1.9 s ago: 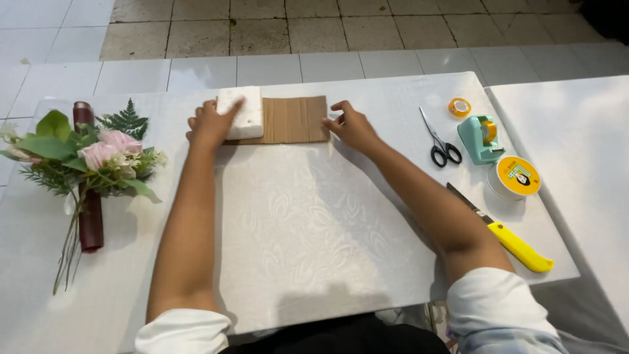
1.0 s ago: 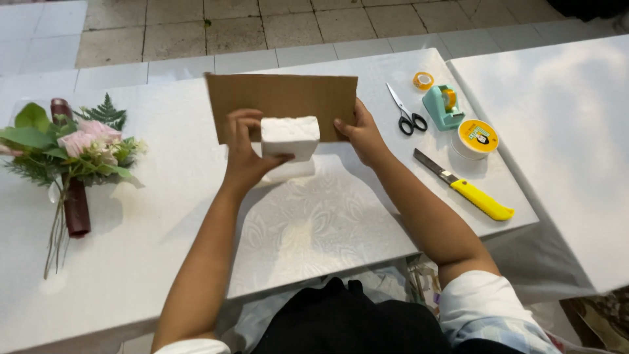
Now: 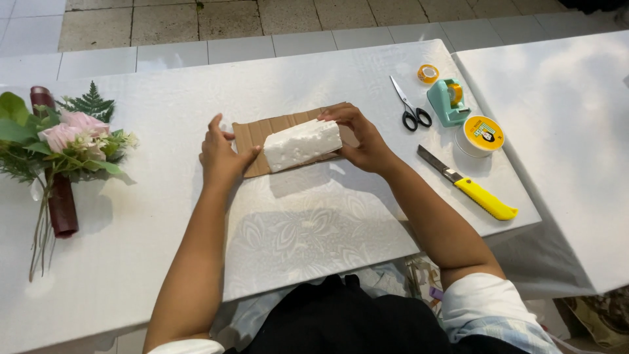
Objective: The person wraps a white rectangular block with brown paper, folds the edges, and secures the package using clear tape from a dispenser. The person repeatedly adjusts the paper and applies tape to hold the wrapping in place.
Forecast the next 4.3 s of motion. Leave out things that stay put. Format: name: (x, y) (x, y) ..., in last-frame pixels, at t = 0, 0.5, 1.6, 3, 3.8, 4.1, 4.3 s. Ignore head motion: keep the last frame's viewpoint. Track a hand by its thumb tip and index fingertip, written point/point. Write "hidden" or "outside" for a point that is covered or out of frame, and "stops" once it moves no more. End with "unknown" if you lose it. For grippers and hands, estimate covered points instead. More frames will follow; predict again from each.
white foam block: (303, 145) (315, 133) (330, 162) (313, 151) (311, 151) (304, 148) (298, 142)
brown cardboard sheet: (280, 128) (289, 113) (315, 141) (287, 147) (288, 148) (278, 151) (272, 155)
left hand: (257, 150)/(219, 116) (242, 150)/(230, 138) (298, 227)/(308, 150) (273, 146)/(301, 134) (305, 189)/(291, 139) (309, 164)/(271, 128) (304, 158)/(265, 121)
right hand: (326, 145)/(326, 120) (338, 139)/(339, 102) (331, 133)/(328, 148) (319, 153)/(320, 131) (311, 157)/(319, 129) (305, 160)/(314, 127) (300, 161)/(311, 120)

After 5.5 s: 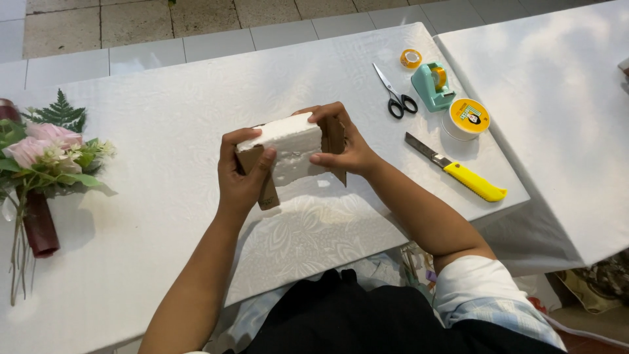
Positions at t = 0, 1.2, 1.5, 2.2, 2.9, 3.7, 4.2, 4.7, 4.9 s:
brown cardboard sheet: (258, 167) (251, 164) (251, 163) (256, 165) (267, 156) (264, 164) (273, 117) (255, 120) (259, 126)
left hand: (275, 151)/(259, 134) (273, 154)/(259, 135) (270, 147)/(257, 138) (270, 143)/(257, 138) (311, 189)/(254, 117) (302, 175)/(241, 118) (265, 177)/(242, 117) (242, 177)/(229, 130) (246, 175)/(225, 129)
right hand: (311, 162)/(315, 121) (327, 127)/(300, 117) (326, 128)/(300, 119) (311, 123)/(291, 117) (324, 123)/(312, 114) (340, 136)/(320, 116) (302, 157)/(311, 111) (292, 158)/(285, 116) (283, 167)/(291, 121)

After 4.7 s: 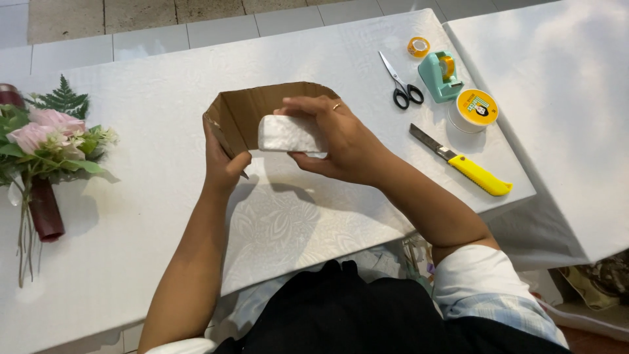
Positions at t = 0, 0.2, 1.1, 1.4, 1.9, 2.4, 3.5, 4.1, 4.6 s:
white foam block: (290, 135) (286, 138) (296, 132) (302, 124) (305, 123) (300, 121) (267, 107) (272, 114) (269, 115)
brown cardboard sheet: (255, 106) (259, 111) (256, 139) (261, 146) (285, 163) (279, 150) (266, 146) (270, 151) (264, 147)
left hand: (242, 164)/(229, 116) (246, 162)/(224, 114) (287, 155)/(260, 124) (293, 175)/(266, 122) (275, 163)/(269, 117) (291, 162)/(256, 110) (277, 142)/(230, 102) (267, 152)/(230, 104) (283, 147)/(248, 117)
right hand: (292, 145)/(284, 100) (282, 154)/(290, 105) (294, 152)/(299, 103) (308, 136)/(315, 93) (309, 141)/(310, 98) (304, 137)/(307, 98) (290, 130)/(297, 95) (293, 135)/(299, 115) (293, 133)/(299, 117)

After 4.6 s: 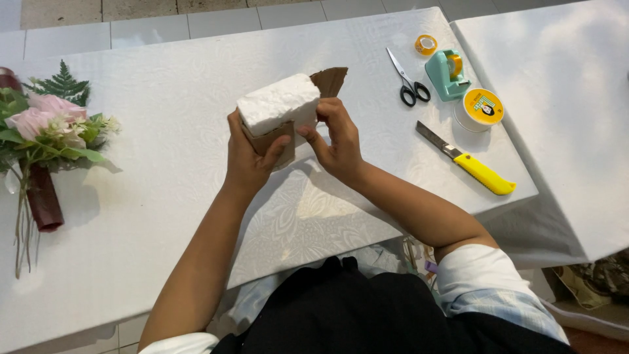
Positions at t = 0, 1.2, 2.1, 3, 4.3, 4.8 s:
white foam block: (280, 108) (293, 123) (305, 113) (302, 116) (280, 110) (276, 117)
brown cardboard sheet: (274, 141) (279, 163) (298, 148) (293, 163) (275, 144) (300, 79)
left hand: (293, 141)/(258, 110) (291, 145)/(282, 115) (312, 144)/(282, 118) (274, 152)/(259, 100) (294, 141)/(252, 95) (283, 157)/(244, 87)
right hand: (304, 127)/(311, 111) (343, 125)/(297, 84) (353, 100)/(322, 101) (318, 121)/(318, 90) (298, 128)/(306, 107) (292, 138)/(301, 102)

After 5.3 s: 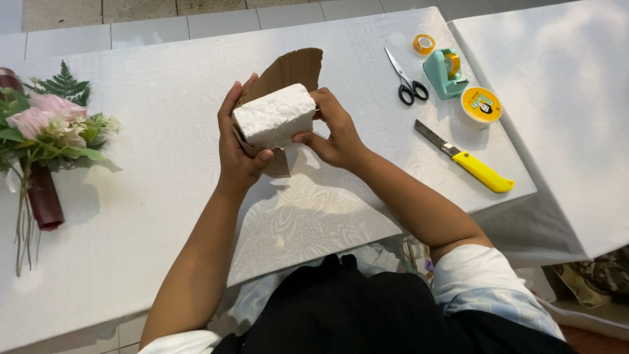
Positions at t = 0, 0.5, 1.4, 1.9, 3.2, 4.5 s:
white foam block: (276, 117) (281, 114) (281, 109) (282, 109) (290, 97) (266, 89)
brown cardboard sheet: (290, 73) (318, 85) (322, 88) (321, 85) (287, 136) (260, 124)
left hand: (276, 157)/(236, 81) (289, 147)/(242, 83) (261, 140)/(235, 93) (279, 137)/(231, 99) (287, 115)/(276, 107) (270, 118)/(256, 101)
right hand: (292, 136)/(299, 101) (293, 133)/(298, 96) (290, 134)/(297, 103) (296, 136)/(296, 99) (285, 115)/(307, 92) (439, 47)/(467, 26)

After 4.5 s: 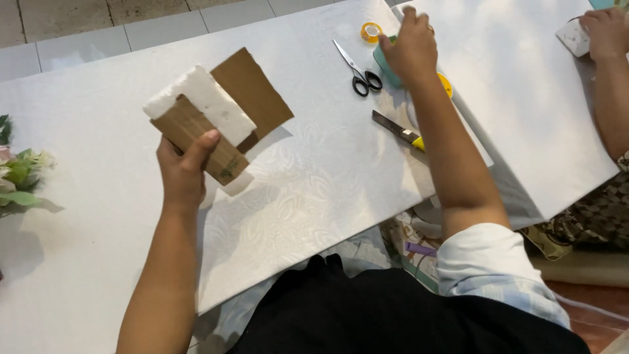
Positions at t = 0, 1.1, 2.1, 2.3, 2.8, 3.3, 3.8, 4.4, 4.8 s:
white foam block: (204, 102) (207, 110) (216, 119) (219, 119) (220, 122) (228, 126) (250, 140) (252, 147) (253, 148)
brown cardboard sheet: (204, 141) (201, 145) (209, 150) (210, 151) (210, 153) (216, 156) (231, 165) stops
mint green tape dispenser: (389, 63) (308, 68) stops
left hand: (213, 133)/(197, 116) (210, 138)/(199, 124) (218, 144)/(207, 127) (225, 140)/(209, 130) (227, 143)/(213, 130) (226, 153)/(220, 133) (242, 163)/(239, 142) (242, 164)/(239, 146) (243, 165)/(238, 147)
right hand: (381, 35)/(405, 12) (319, 59)/(330, 74) (336, 63)/(335, 78) (327, 73)/(328, 89) (330, 78)/(337, 95) (328, 86)/(334, 96) (255, 133)/(280, 125) (231, 134)/(252, 129) (233, 131)/(261, 116)

